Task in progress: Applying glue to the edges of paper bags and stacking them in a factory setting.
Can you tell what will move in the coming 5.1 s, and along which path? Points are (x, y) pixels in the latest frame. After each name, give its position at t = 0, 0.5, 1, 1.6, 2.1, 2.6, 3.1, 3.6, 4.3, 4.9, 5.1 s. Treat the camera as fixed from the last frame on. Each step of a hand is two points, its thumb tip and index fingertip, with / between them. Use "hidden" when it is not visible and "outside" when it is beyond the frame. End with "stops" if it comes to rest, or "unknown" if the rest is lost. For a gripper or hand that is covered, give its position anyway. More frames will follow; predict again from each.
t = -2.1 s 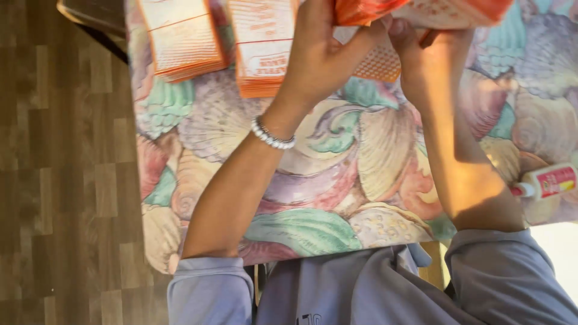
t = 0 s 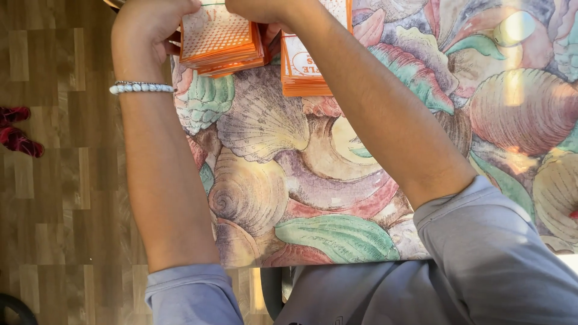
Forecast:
red-banded bundle of orange paper bags: (312, 50) (312, 50) (312, 50) (336, 24) (525, 36) (505, 68) (447, 47) (494, 80) (520, 104) (500, 96) (502, 96)

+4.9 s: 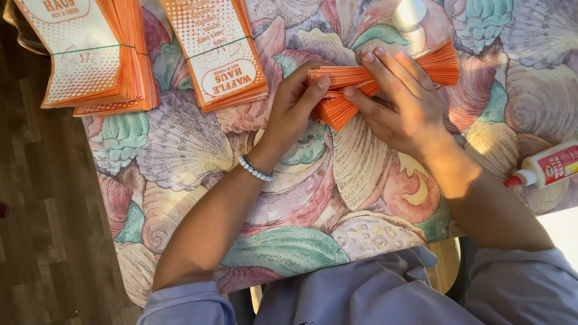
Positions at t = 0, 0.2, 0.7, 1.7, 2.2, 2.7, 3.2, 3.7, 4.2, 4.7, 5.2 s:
red-banded bundle of orange paper bags: (379, 76) (379, 76) (381, 71) (393, 66) (391, 71) (389, 69) (387, 68) (386, 67) (385, 70) (384, 72) (380, 69)
loose stack of orange paper bags: (357, 101) (357, 104) (359, 107) (373, 107) (372, 110) (370, 106) (369, 107) (364, 108) (363, 112) (362, 111) (369, 114)
left hand: (326, 80)/(335, 66) (324, 77)/(336, 68) (317, 62)/(319, 85) (338, 98)/(335, 72) (338, 83)/(327, 83) (328, 81)/(320, 92) (329, 82)/(303, 83) (320, 73)/(308, 79) (320, 68)/(306, 79) (322, 68)/(307, 80) (345, 95)/(329, 41)
right hand: (364, 93)/(346, 89) (364, 96)/(346, 95) (363, 102)/(354, 105) (371, 105)/(359, 107) (374, 101)/(362, 95) (370, 96)/(360, 95) (379, 96)/(360, 100) (379, 95)/(360, 100) (378, 99)/(358, 107) (374, 103)/(356, 111) (380, 102)/(362, 107)

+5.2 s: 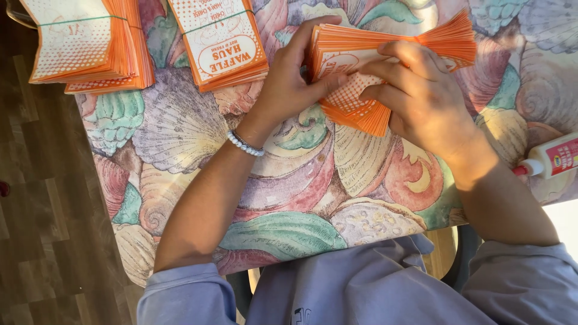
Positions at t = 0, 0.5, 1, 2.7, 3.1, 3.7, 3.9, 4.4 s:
red-banded bundle of orange paper bags: (388, 47) (377, 71) (364, 79) outside (300, 1) (303, 10) stops
loose stack of orange paper bags: (375, 95) (566, 78) (523, 23) (516, 27) (516, 27) (570, 35) (561, 39) (557, 42)
left hand: (350, 76)/(335, 16) (345, 49)/(336, 44) (339, 47)/(338, 41) outside (273, 5)/outside (480, 48)/(457, 51) (483, 54)/(465, 53) (471, 61)/(456, 51)
right hand: (386, 84)/(367, 89) (544, 31)/(499, 38) outside unknown

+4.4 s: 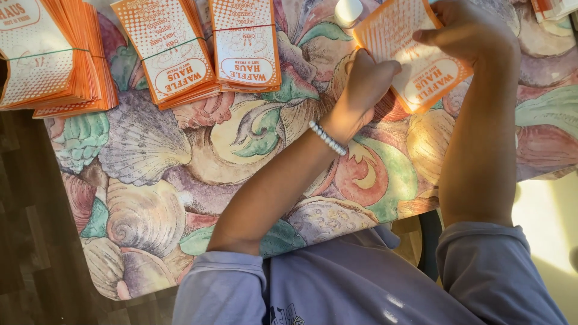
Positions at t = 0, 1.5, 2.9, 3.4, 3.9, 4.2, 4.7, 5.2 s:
red-banded bundle of orange paper bags: (245, 34) (245, 34) (254, 42) (222, 41) (165, 48) stops
green-banded bundle of orange paper bags: (167, 49) (158, 54) (125, 63) stops
loose stack of orange paper bags: (414, 52) (404, 61) (404, 63) (403, 62) (410, 45) (345, 41) (347, 49) (333, 50)
left hand: (394, 71)/(382, 63) (131, 39)/(132, 38) (222, 37)/(221, 32) (231, 12)/(226, 21) unknown
right hand: (416, 38)/(416, 35) (414, 50)/(428, 46) (414, 48)/(424, 41) (412, 47)/(423, 43) (431, 18)/(437, 5) (345, 59)/(351, 34) (349, 66)/(351, 55) (353, 58)/(354, 59)

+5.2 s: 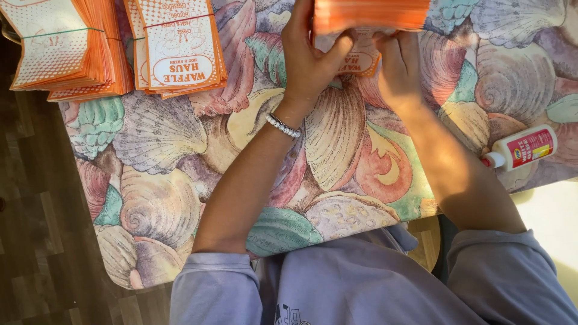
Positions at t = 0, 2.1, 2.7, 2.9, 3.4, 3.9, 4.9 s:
loose stack of orange paper bags: (366, 27) (304, 12) (304, 17) stops
left hand: (351, 37)/(337, 5) (288, 33)/(290, 4) (295, 44)/(297, 34) (295, 47)/(293, 23) (296, 41)/(281, 30) (296, 33)/(295, 30) (295, 35)/(293, 31)
right hand: (381, 41)/(382, 42) (301, 53)/(312, 21) (318, 36)/(315, 36) (317, 33)/(317, 31) (321, 22)/(321, 19) (312, 37)/(308, 30) (315, 37)/(317, 31)

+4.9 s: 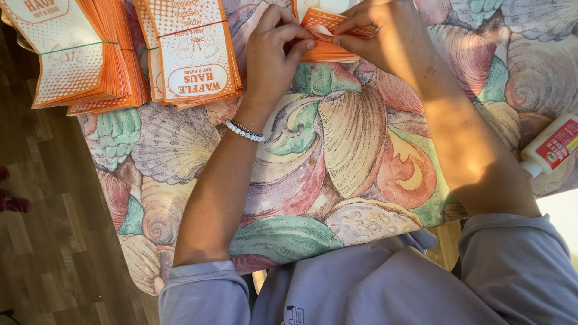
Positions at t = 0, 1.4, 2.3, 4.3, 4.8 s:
thin sheaf of orange paper bags: hidden hidden hidden (461, 34) (440, 56)
left hand: (314, 39)/(312, 35) (307, 27)/(310, 25) (305, 39)/(296, 10) (412, 67)/(419, 66) (397, 82)/(401, 85)
right hand: (335, 39)/(336, 32) (333, 35)/(339, 30) (336, 27)/(342, 25) outside outside

